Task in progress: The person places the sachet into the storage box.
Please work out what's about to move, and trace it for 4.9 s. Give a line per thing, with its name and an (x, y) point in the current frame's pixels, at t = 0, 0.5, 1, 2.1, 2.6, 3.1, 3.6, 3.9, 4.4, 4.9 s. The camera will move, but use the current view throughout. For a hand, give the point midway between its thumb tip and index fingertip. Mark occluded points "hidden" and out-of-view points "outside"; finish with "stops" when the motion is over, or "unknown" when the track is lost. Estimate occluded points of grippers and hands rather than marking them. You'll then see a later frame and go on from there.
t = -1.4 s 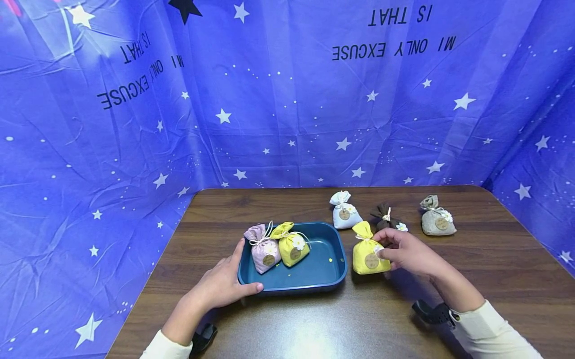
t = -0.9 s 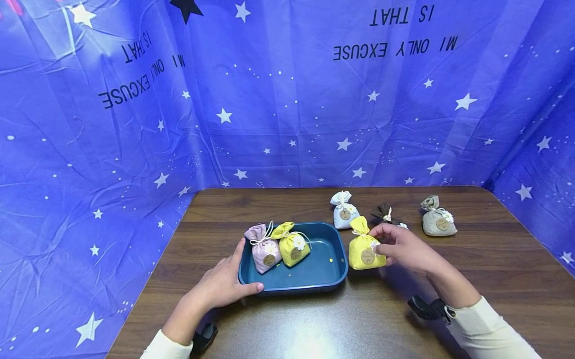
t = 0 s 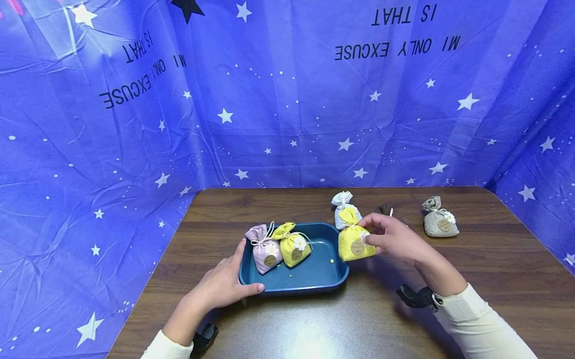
yellow sachet: (356, 239) (349, 237) (335, 236) (318, 233) (315, 235) (314, 237) (319, 245) stops
right hand: (361, 237) (354, 234) (340, 231) (323, 229) (319, 229) (318, 231) (322, 233) (329, 229) (365, 216) (409, 210)

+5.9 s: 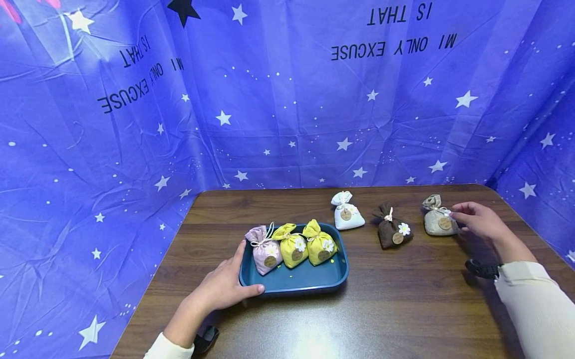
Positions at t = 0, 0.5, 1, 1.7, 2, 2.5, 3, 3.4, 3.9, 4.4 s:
gray-beige sachet: (440, 219) (440, 219) (440, 218) (438, 217) (435, 215) (430, 213) (419, 210) (407, 211) (391, 214) (373, 218)
right hand: (453, 213) (449, 215) (446, 217) (446, 215) (445, 213) (441, 211) (432, 207) (418, 207) (403, 209) (384, 213)

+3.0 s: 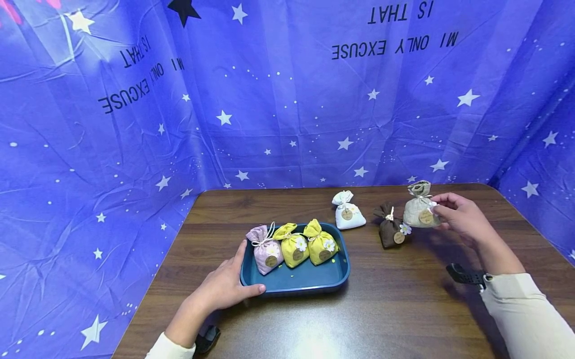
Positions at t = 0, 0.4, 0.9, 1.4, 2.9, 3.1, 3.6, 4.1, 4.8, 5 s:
gray-beige sachet: (420, 209) (408, 210) (392, 213) (374, 217) (320, 243) (311, 249) (297, 256) (281, 266) (269, 269) (267, 271)
right hand: (433, 207) (420, 206) (404, 208) (385, 212) (327, 237) (320, 242) (304, 249) (288, 258) (274, 265) (272, 267)

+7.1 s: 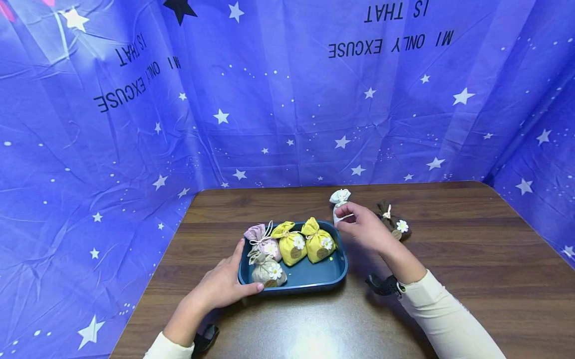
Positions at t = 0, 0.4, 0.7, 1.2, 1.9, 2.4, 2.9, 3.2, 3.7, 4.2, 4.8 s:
dark brown sachet: (395, 225) (395, 225) (395, 225) (395, 225) (389, 227) (388, 227) (388, 226) (387, 225) (387, 225) (386, 225) (380, 223)
right hand: (336, 221) (363, 215) (384, 211) (402, 216) (399, 220) (395, 222) (396, 224) (396, 224) stops

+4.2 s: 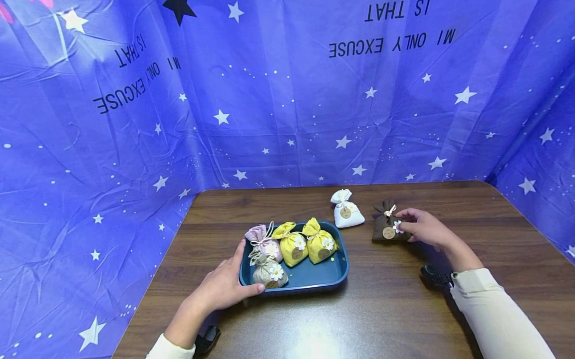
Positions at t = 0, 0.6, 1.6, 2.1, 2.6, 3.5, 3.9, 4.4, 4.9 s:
dark brown sachet: (387, 225) (382, 223) (369, 221) (358, 224) (347, 228) (328, 238) (318, 246) (309, 252) (302, 260)
right hand: (397, 223) (393, 223) (381, 220) (372, 222) (360, 227) (340, 236) (327, 244) (319, 250) (310, 258)

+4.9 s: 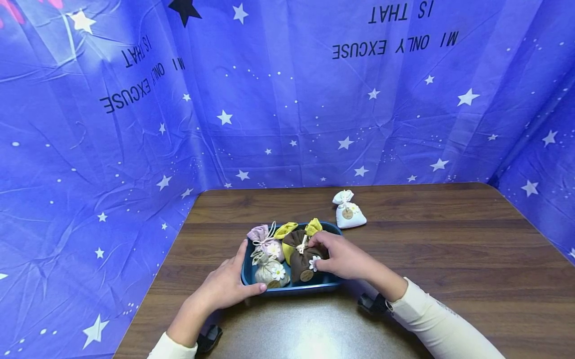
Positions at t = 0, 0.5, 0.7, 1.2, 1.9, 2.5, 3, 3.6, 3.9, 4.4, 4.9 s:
right hand: (312, 258) (306, 266) (304, 265) (303, 268) (312, 259) (334, 230) (354, 215) (357, 210) stops

